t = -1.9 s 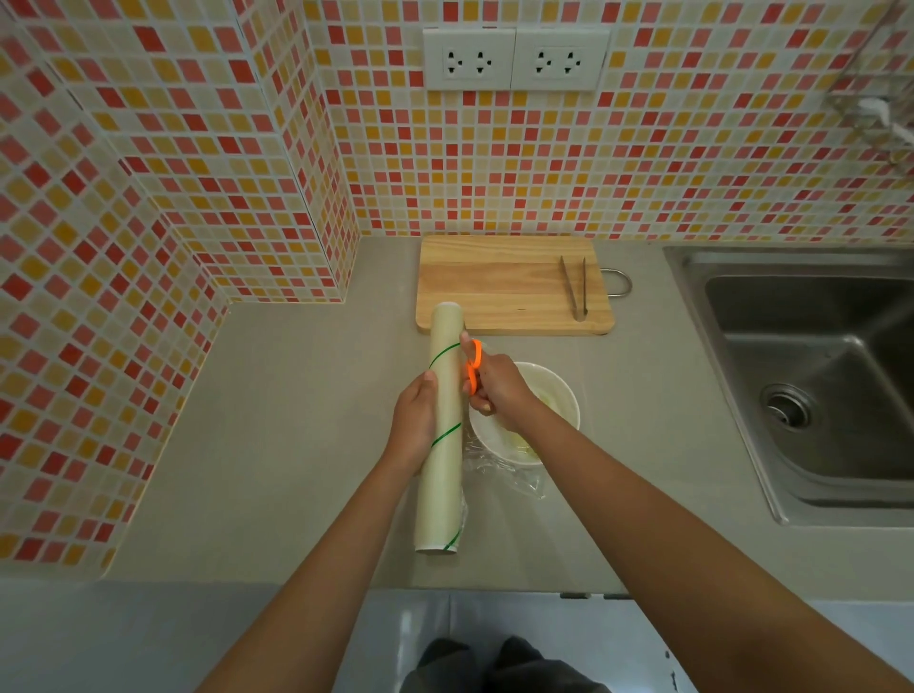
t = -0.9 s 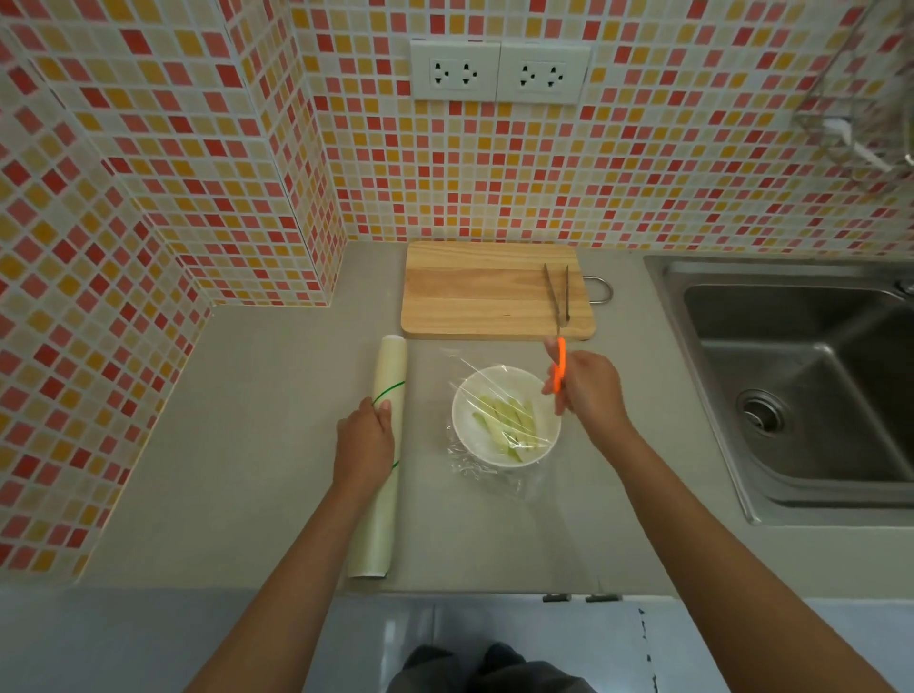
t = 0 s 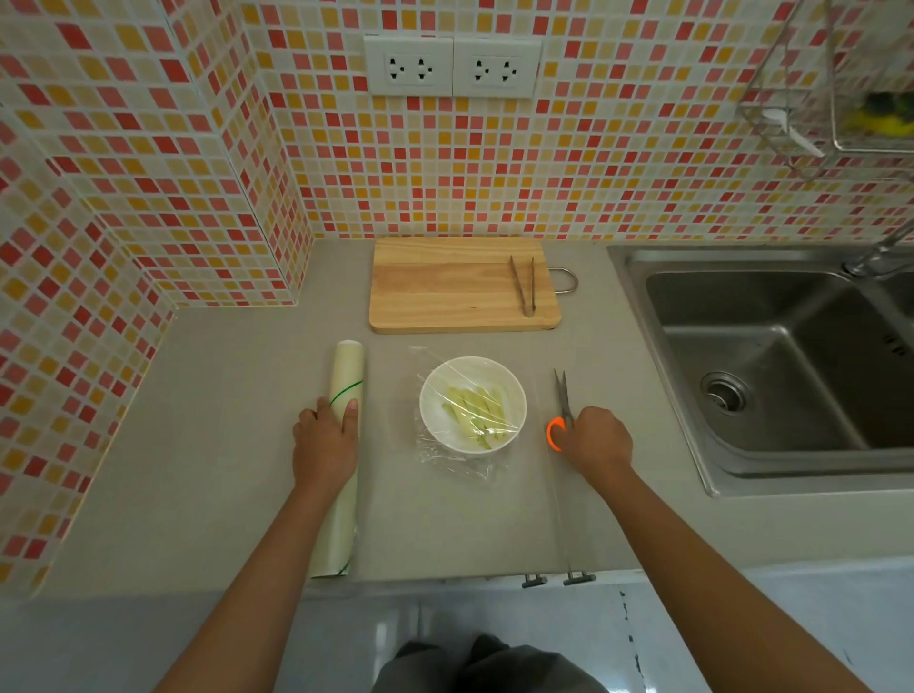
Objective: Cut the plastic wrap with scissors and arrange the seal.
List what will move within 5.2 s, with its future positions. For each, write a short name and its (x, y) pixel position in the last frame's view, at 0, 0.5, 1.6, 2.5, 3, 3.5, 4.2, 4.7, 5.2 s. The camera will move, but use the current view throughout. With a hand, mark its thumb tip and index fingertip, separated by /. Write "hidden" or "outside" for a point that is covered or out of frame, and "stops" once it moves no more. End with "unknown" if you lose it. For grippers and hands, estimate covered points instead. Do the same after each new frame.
left hand: (349, 404)/(323, 408) (346, 400)/(320, 411) (430, 371)/(434, 393) (418, 371)/(427, 393) (422, 374)/(433, 393) (428, 381)/(416, 368) (416, 384)/(411, 370) (391, 359)/(400, 349) (422, 366)/(425, 346)
right hand: (559, 425)/(577, 442) (557, 394)/(581, 407) (518, 362)/(496, 363) (519, 372)/(498, 370) (518, 373)/(498, 370) (518, 372)/(499, 369) (518, 373)/(497, 369) (518, 372)/(498, 368) (523, 364)/(499, 376)

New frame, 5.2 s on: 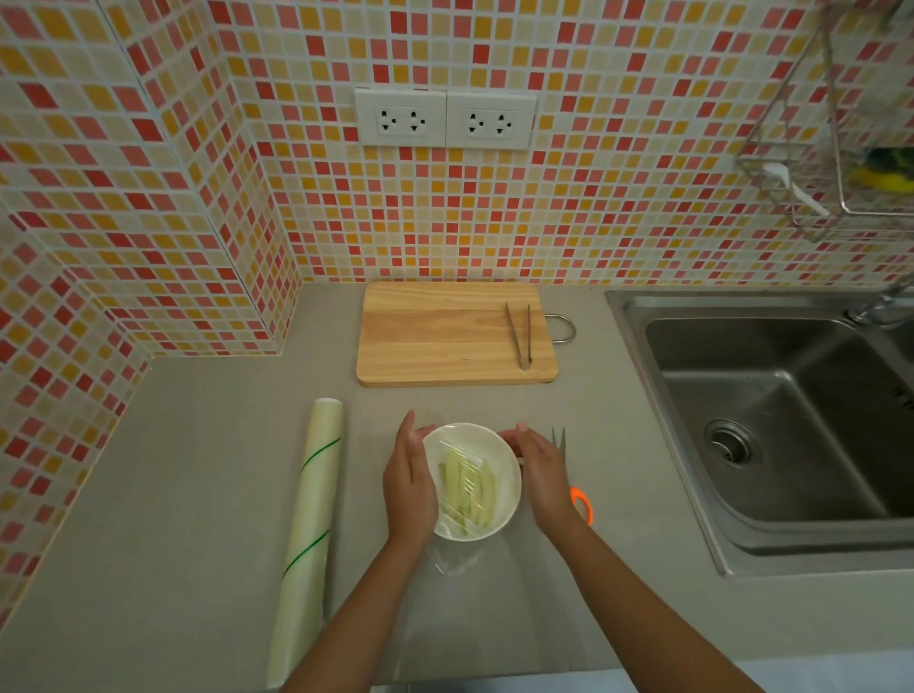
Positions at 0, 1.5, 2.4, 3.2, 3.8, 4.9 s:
left hand: (410, 433)/(413, 408) (422, 436)/(431, 415) (407, 431)/(423, 477) (419, 439)/(424, 470) (429, 448)/(419, 445) (405, 444)/(427, 430)
right hand: (519, 428)/(493, 440) (476, 414)/(453, 430) (513, 448)/(490, 444) (521, 449)/(498, 445) (518, 447)/(496, 443) (501, 428)/(475, 456)

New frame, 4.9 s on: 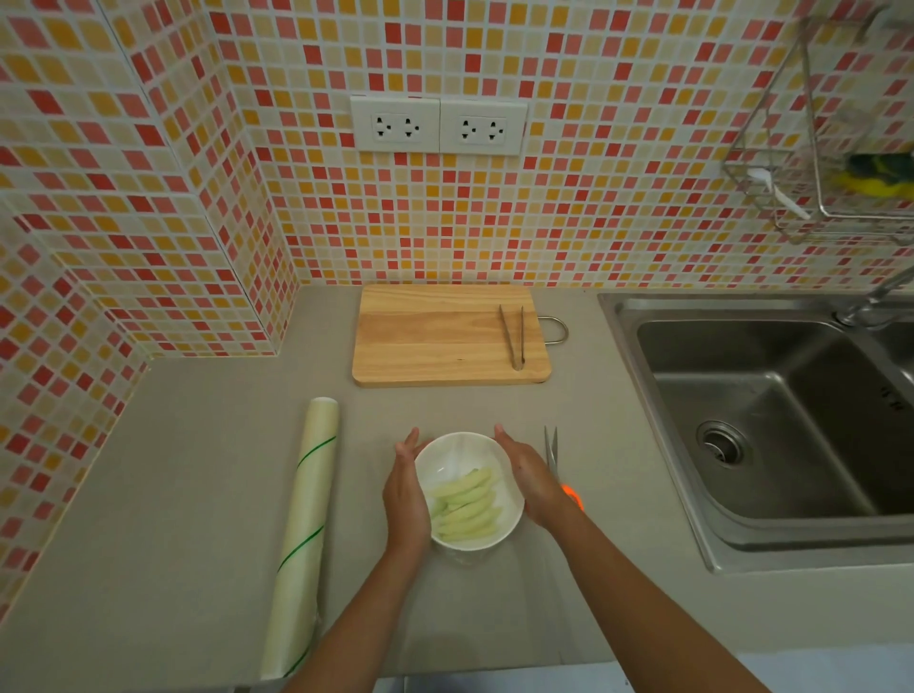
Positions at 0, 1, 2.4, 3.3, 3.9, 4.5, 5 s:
white bowl of green slices: (468, 490) (458, 491) (458, 484) (457, 491) (456, 477) (461, 469) (463, 479)
clear plastic wrap sheet: (468, 493) (458, 492) (458, 486) (457, 491) (456, 477) (461, 469) (463, 479)
left hand: (399, 441)/(421, 428) (384, 439)/(419, 430) (380, 450)/(381, 431) (429, 427)/(443, 413) (375, 489)/(392, 471) (406, 435)/(437, 445) (409, 446)/(435, 455)
right hand: (493, 426)/(468, 453) (472, 425)/(451, 443) (488, 407)/(468, 421) (473, 427)/(452, 442) (501, 432)/(475, 450) (511, 443)/(487, 448) (499, 439)/(484, 446)

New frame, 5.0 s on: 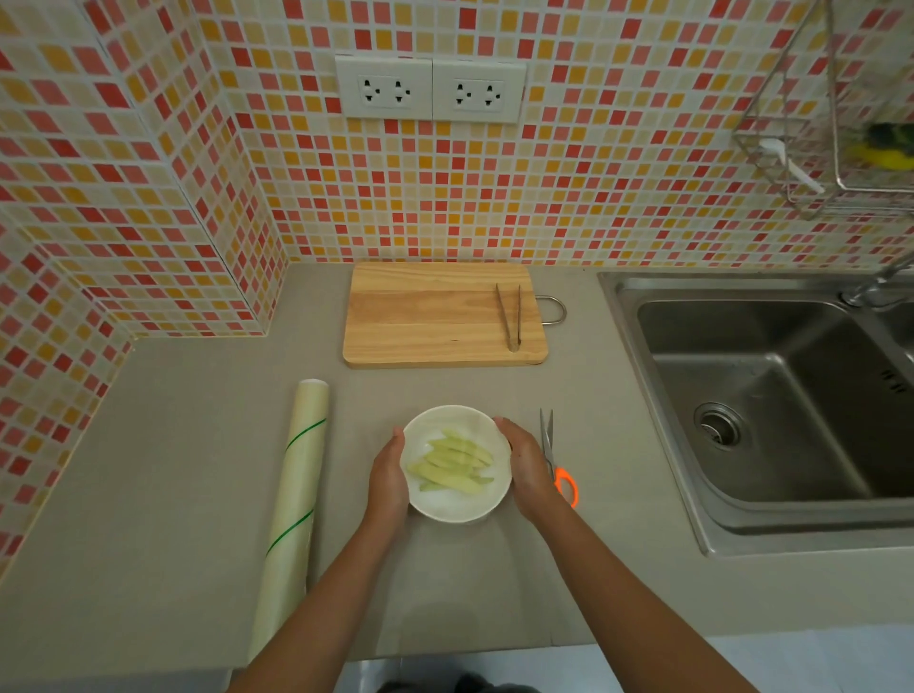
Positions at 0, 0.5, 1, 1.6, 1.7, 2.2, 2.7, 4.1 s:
white bowl of green slices: (456, 463) (459, 443) (456, 440) (462, 439) (461, 441) (447, 434) (462, 431) (446, 436)
clear plastic wrap sheet: (456, 463) (459, 443) (456, 440) (462, 439) (461, 441) (447, 434) (462, 431) (446, 436)
left hand: (400, 429)/(427, 439) (377, 397)/(407, 398) (398, 405)/(422, 414) (377, 395)/(417, 392) (385, 411)/(420, 396) (365, 408)/(410, 393) (404, 373)/(437, 376) (360, 402)/(416, 395)
right hand: (493, 423)/(478, 429) (504, 402)/(482, 415) (493, 397)/(474, 398) (499, 392)/(477, 410) (498, 391)/(477, 409) (495, 384)/(461, 401) (502, 371)/(476, 396) (490, 408)/(469, 403)

